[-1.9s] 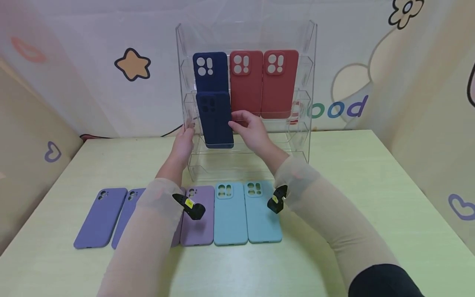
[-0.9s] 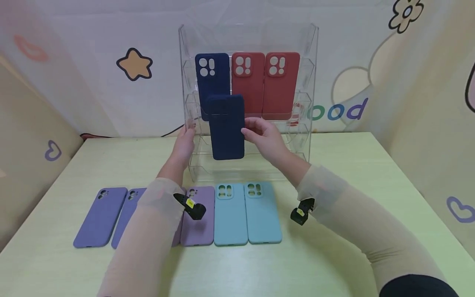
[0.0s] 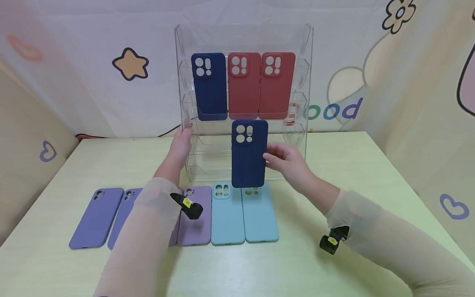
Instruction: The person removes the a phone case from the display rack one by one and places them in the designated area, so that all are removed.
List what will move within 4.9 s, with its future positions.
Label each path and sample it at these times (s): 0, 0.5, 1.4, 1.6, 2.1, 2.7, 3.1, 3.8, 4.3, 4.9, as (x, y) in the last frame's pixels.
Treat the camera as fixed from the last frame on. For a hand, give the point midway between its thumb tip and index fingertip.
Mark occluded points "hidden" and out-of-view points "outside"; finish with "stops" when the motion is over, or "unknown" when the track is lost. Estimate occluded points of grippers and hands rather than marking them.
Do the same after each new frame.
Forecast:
navy blue phone case: (249, 153) (258, 169) (272, 179) (276, 180) (285, 185) (291, 200) (292, 204) (290, 206) (287, 209) (288, 209)
right hand: (263, 150) (271, 163) (286, 173) (288, 173) (297, 178) (300, 191) (299, 193) (296, 196) (297, 201) (280, 192)

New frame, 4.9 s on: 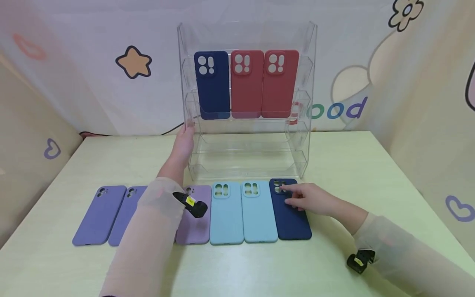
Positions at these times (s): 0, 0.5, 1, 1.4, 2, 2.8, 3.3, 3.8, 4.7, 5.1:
navy blue phone case: (213, 85) (213, 85) (213, 85) (213, 85) (213, 85) (200, 92) (200, 79) (212, 78) (240, 132) (265, 157)
right hand: (282, 192) (280, 189) (261, 146) (244, 112) (231, 92) (219, 105) (221, 94) (233, 92) (257, 139) (279, 157)

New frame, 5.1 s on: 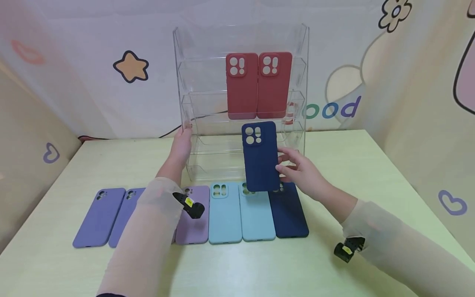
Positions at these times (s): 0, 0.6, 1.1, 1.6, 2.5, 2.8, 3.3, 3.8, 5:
navy blue phone case: (261, 157) (279, 170) (296, 177) (310, 189) (320, 195) (320, 199) (317, 203) stops
right hand: (275, 156) (292, 165) (308, 169) (319, 178) (330, 185) (329, 188) (323, 195) (317, 169) (286, 82)

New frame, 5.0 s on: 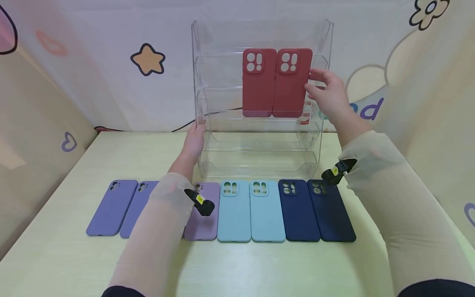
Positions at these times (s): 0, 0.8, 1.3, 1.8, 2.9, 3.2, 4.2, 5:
red phone case: (292, 83) (301, 65) (312, 96) (321, 133) (348, 176) (357, 183) (366, 209) (367, 211)
right hand: (305, 81) (314, 69) (323, 96) (332, 129) (355, 166) (363, 173) (366, 196) (362, 193)

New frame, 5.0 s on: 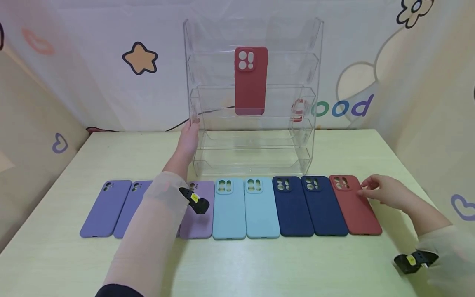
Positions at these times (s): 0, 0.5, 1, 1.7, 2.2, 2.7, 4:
red phone case: (251, 81) (251, 81) (251, 81) (251, 81) (256, 79) (262, 80) (319, 137)
right hand: (352, 187) (328, 147) (292, 108) (268, 84) (269, 82) (277, 82) (329, 136)

